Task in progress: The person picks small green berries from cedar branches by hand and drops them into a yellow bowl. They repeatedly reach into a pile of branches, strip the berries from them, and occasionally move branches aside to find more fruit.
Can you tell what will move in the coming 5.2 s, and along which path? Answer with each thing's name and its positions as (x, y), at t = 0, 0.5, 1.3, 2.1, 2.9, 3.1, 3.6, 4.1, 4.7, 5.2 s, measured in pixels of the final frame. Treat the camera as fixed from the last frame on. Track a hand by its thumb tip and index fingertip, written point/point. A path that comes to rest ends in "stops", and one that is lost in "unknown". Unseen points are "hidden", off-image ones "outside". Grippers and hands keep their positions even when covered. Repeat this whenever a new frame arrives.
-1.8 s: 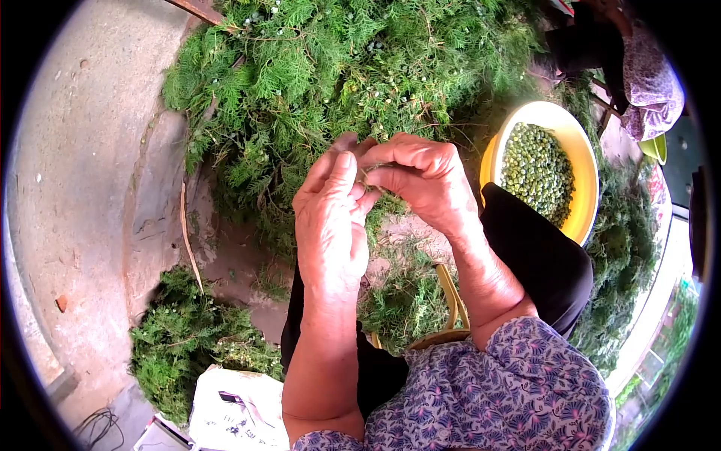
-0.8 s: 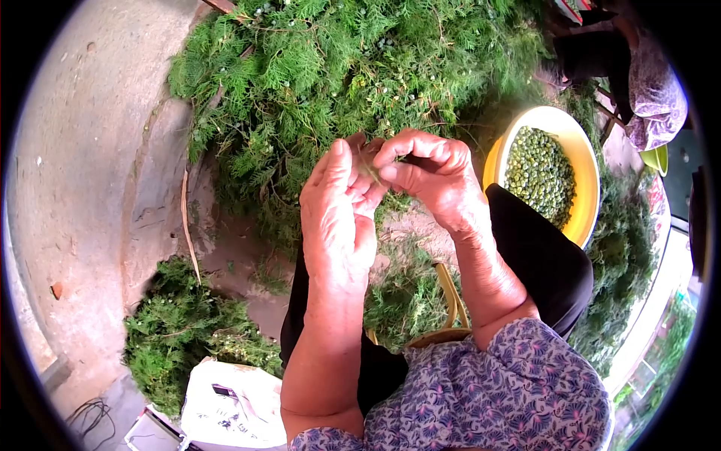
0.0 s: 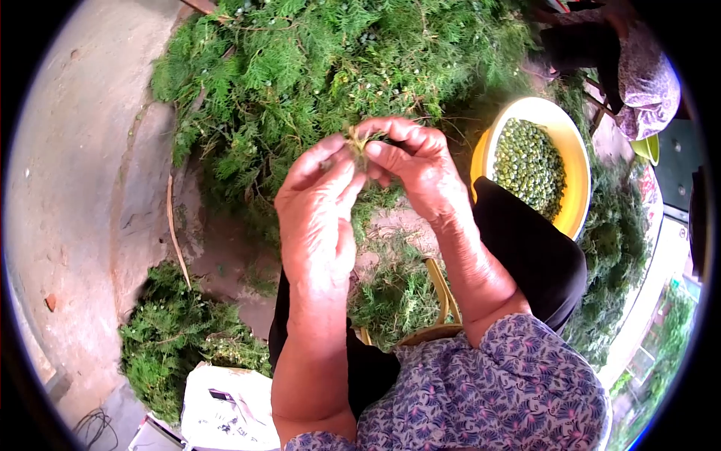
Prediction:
handful of green berries: hidden (322, 164) (368, 185) hidden hidden hidden hidden hidden hidden hidden
handful of green berries: hidden hidden hidden hidden hidden (358, 181) (342, 142) (342, 138) (352, 175) (336, 193)
left hand: (343, 157)/(338, 141) (344, 156)/(337, 136) (372, 154)/(375, 144) (264, 141)/(274, 132) (440, 301)/(440, 263) (432, 297)/(432, 260) (431, 289)/(421, 248) (434, 285)/(428, 249) (435, 291)/(428, 255) (431, 290)/(425, 256)
right hand: (369, 145)/(359, 134) (365, 145)/(359, 136) (360, 145)/(338, 155) (462, 143)/(466, 144) (352, 183)/(353, 177) (356, 187)/(358, 180) (337, 146)/(340, 135) (331, 140)/(337, 135) (350, 163)/(349, 168) (336, 182)/(336, 185)

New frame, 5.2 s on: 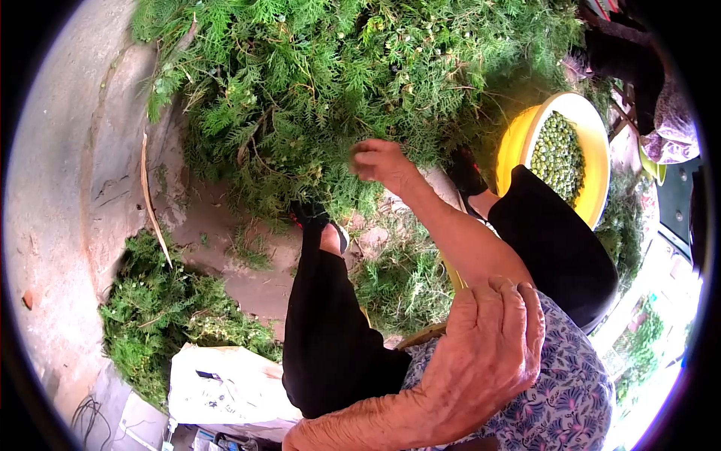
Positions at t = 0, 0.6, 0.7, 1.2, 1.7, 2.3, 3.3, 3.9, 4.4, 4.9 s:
handful of green berries: (356, 161) (335, 123) (334, 122) (350, 138) (347, 147) hidden hidden (380, 160) (522, 270) (590, 253)
left hand: (514, 328)/(513, 286) (499, 333)/(505, 293) (499, 336)/(504, 295) (506, 327)/(505, 290) (501, 332)/(502, 293) (464, 337)/(467, 299) (469, 334)/(468, 296) (386, 267)/(372, 210) (476, 280)/(467, 268) (578, 292)/(579, 280)
right hand: (358, 148)/(357, 152) (340, 110)/(340, 112) (339, 108)/(337, 110) (345, 125)/(344, 128) (350, 146)/(344, 140) (322, 132)/(327, 128) (333, 152)/(332, 140) (388, 147)/(384, 141) (560, 242)/(540, 232) (612, 229)/(598, 231)

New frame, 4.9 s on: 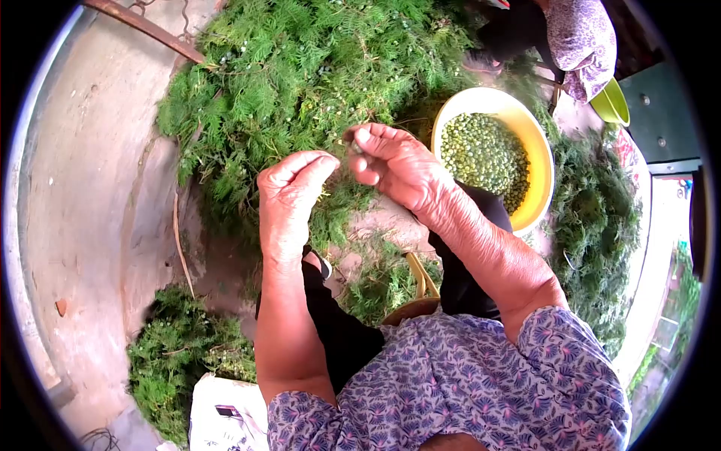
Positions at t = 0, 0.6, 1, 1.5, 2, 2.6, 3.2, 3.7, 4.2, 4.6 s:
handful of green berries: (358, 150) (458, 111) hidden hidden hidden hidden hidden hidden hidden hidden
leafy cedar branch with berries: hidden hidden hidden hidden (353, 36) (314, 52) (305, 26) hidden hidden hidden
bright green cedar branch: hidden hidden hidden hidden hidden hidden hidden (347, 30) (309, 74) (289, 107)
left hand: (327, 159)/(334, 157) (380, 212)/(376, 197) (378, 199)/(383, 182) (383, 175)/(377, 165) (370, 169)/(367, 161) (366, 171)/(363, 160) (364, 169)/(364, 158) (359, 168)/(364, 155) (370, 175)/(368, 162) (367, 179)/(363, 168)
right hand: (359, 131)/(353, 138) (475, 86)/(456, 96) (502, 142)/(502, 149) (402, 95)/(401, 85) (350, 56)/(354, 57) (318, 70)/(321, 59) (325, 54)/(321, 55) (357, 29)/(367, 26) (313, 83)/(315, 83) (253, 116)/(238, 106)

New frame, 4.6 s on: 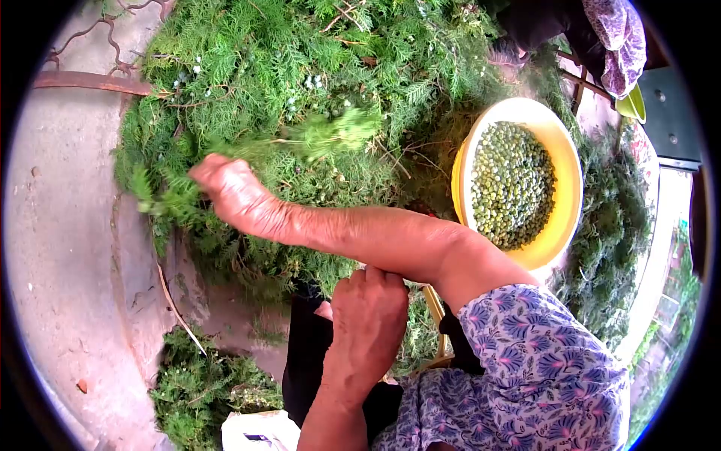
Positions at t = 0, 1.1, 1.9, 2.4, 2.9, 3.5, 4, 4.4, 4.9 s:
bright green cedar branch: (270, 144) (297, 203) stops
bare twig: (393, 159) (393, 159) (388, 157) (359, 152) hidden hidden hidden hidden hidden
left hand: (394, 294)/(389, 278) (387, 291)/(392, 265) (385, 297)/(394, 267) (392, 299)/(400, 274) (402, 316)/(400, 293) (400, 328)/(397, 304) (393, 335)/(396, 307) (390, 337)/(398, 311) (399, 343)/(403, 315)
right hand: (220, 195)/(194, 185) (403, 151)/(403, 149) (383, 152)/(389, 142) (394, 143)/(380, 136) (585, 255)/(584, 247) (414, 183)/(414, 177) (393, 187)/(390, 174) (412, 179)/(410, 170) (421, 153)/(415, 142)

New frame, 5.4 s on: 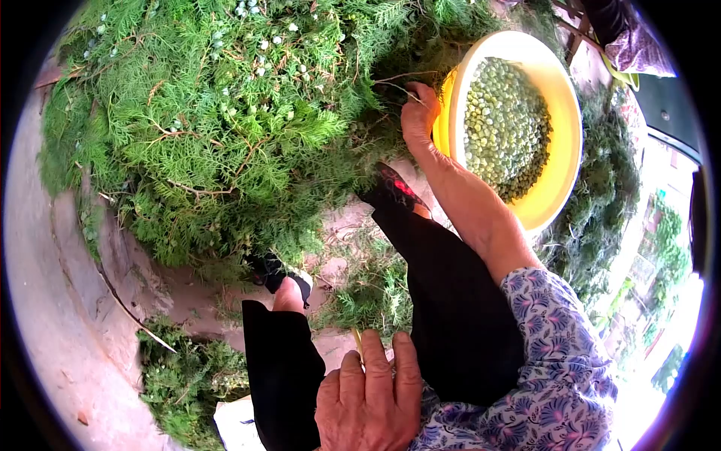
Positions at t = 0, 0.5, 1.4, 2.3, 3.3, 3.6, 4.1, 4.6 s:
a few green berries: hidden hidden hidden (324, 245) (465, 152) hidden hidden hidden
brown-stemmed cedar branch: hidden hidden hidden hidden hidden hidden (416, 13) outside
left hand: (395, 362)/(395, 336) (405, 364)/(403, 336) (395, 373)/(396, 337) (343, 347)/(333, 342) (384, 356)/(403, 327) (388, 362)/(398, 330) (388, 346)/(394, 308) (394, 341)/(400, 304)
right hand: (411, 97)/(409, 85) (384, 96)/(385, 80) (397, 101)/(409, 97) (335, 264)/(305, 244) (472, 149)/(461, 132) (512, 123)/(511, 113) (414, 34)/(425, 30) (360, 43)/(351, 33)

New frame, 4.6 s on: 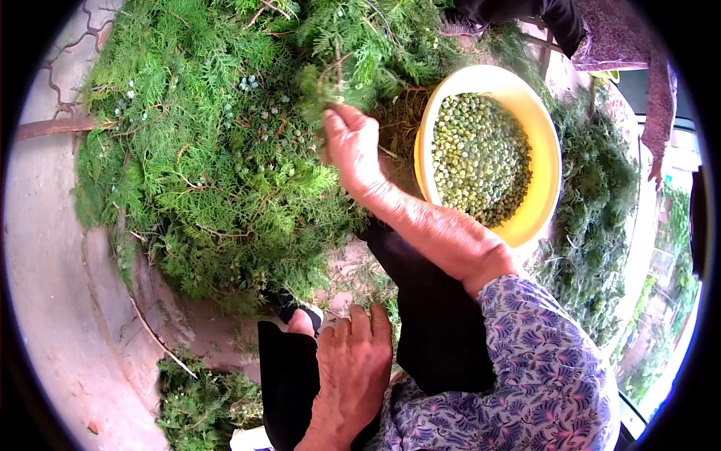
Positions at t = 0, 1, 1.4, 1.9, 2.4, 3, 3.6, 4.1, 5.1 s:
bushy forked cedar branch: hidden (348, 44) (275, 60) (187, 155) (187, 155) (187, 155) (187, 155) hidden hidden
long-stemmed cedar branch: hidden hidden hidden (357, 72) (313, 86) (249, 164) (237, 166) (190, 191) outside
left hand: (370, 337)/(372, 307) (367, 336)/(371, 306) (365, 335)/(365, 319) (360, 339)/(363, 317) (361, 333)/(364, 308) (362, 327)/(361, 314) (323, 349)/(321, 320) (257, 344)/(250, 345) outside
right hand: (330, 116)/(323, 107) (340, 44)/(350, 41) (255, 137)/(246, 105) (340, 76)/(349, 69) (276, 121)/(279, 125) (310, 133)/(309, 128) (277, 187)/(278, 180) (221, 205)/(228, 196) outside/(445, 450)

